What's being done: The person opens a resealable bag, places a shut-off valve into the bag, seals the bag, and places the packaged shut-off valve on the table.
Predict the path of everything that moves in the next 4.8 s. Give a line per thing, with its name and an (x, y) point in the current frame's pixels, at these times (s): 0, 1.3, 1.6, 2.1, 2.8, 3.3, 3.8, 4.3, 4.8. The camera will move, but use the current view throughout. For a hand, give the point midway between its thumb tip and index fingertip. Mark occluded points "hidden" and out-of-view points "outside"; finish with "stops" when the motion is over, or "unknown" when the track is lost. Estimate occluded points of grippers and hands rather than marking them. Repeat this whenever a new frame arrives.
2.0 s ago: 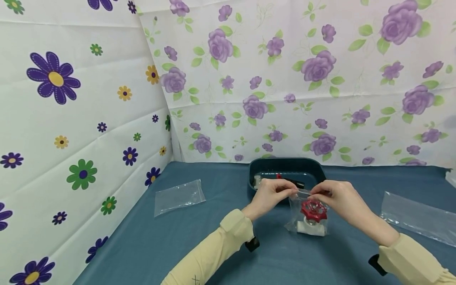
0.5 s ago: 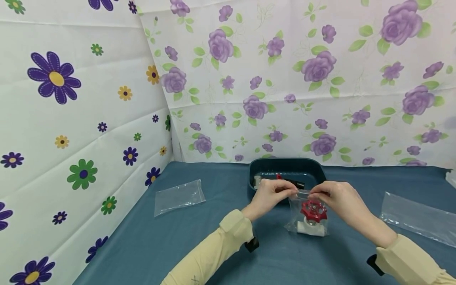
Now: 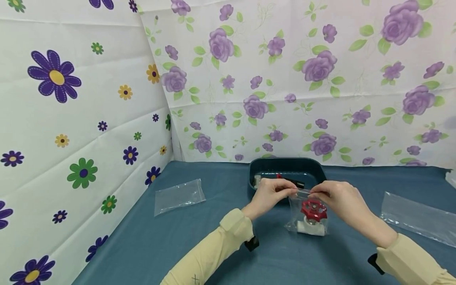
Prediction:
right hand: (306, 194) (306, 193) (309, 193) (311, 194) (312, 194) (316, 196) (317, 196) (317, 194) (324, 196)

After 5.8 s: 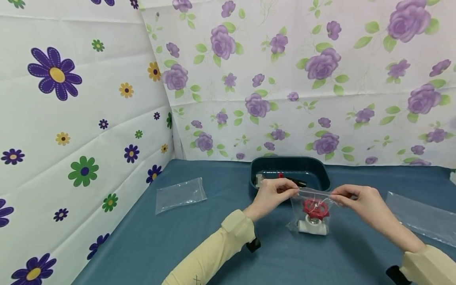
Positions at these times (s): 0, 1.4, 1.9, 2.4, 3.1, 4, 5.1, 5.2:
clear bag containing white valve with red handwheel: (313, 213) (313, 213) (313, 212) (313, 210) (311, 210) (285, 208) (252, 213) (251, 214)
left hand: (293, 189) (293, 190) (291, 189) (269, 180) (230, 178) (198, 188) (195, 188) (195, 188)
right hand: (326, 195) (320, 195) (318, 194) (316, 192) (315, 191) (291, 188) (257, 193) (256, 194)

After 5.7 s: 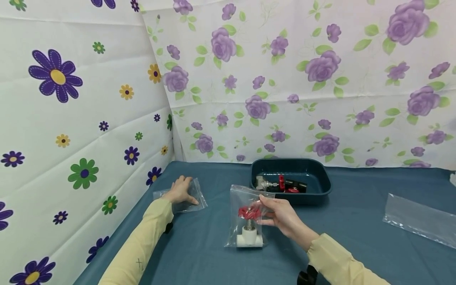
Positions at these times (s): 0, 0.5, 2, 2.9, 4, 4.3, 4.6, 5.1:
clear bag containing white valve with red handwheel: (249, 218) (248, 220) (246, 219) (245, 221) (251, 229) stops
clear resealable bag: (182, 196) (183, 198) (183, 193) (184, 190) (203, 179) (214, 178) (222, 179) (240, 182)
left hand: (194, 189) (194, 185) (196, 180) (197, 177) (216, 162) (227, 161) (235, 162) (253, 166)
right hand: (254, 198) (252, 198) (253, 202) (254, 199) (270, 199) (273, 195) (278, 194) (283, 186)

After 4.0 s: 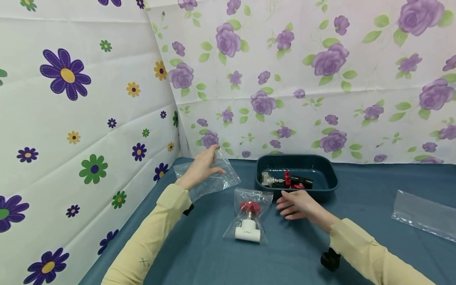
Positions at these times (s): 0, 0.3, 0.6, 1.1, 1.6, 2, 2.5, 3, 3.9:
clear resealable bag: (208, 175) (219, 174) (227, 175) (245, 178) (266, 182) (280, 187) (292, 191) (307, 190) (313, 200)
left hand: (221, 158) (233, 157) (241, 159) (258, 162) (279, 166) (293, 171) (303, 176) (304, 173) (313, 183)
right hand: (276, 195) (279, 191) (283, 190) (288, 182) (297, 177) (304, 176) (308, 181) (320, 174) (316, 177)

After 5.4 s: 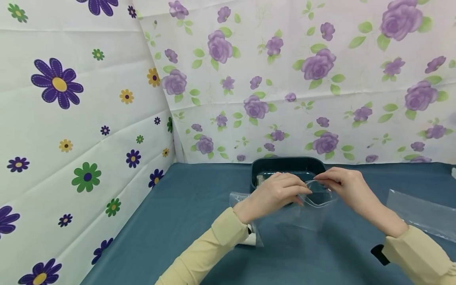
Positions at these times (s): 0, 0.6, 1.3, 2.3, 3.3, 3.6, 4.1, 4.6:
clear resealable bag: (309, 205) (308, 208) (304, 212) (303, 215) (302, 214) (303, 212) (306, 212) (309, 210)
black valve with red handwheel: hidden (295, 183) (295, 183) (294, 185) (296, 182) (300, 175) (305, 171) (309, 163)
left hand: (302, 199) (297, 202) (287, 204) (283, 209) (281, 209) (283, 208) (287, 207) (291, 206)
right hand: (313, 181) (304, 183) (295, 169) (286, 187) (291, 183) (298, 177) (302, 166) (308, 157)

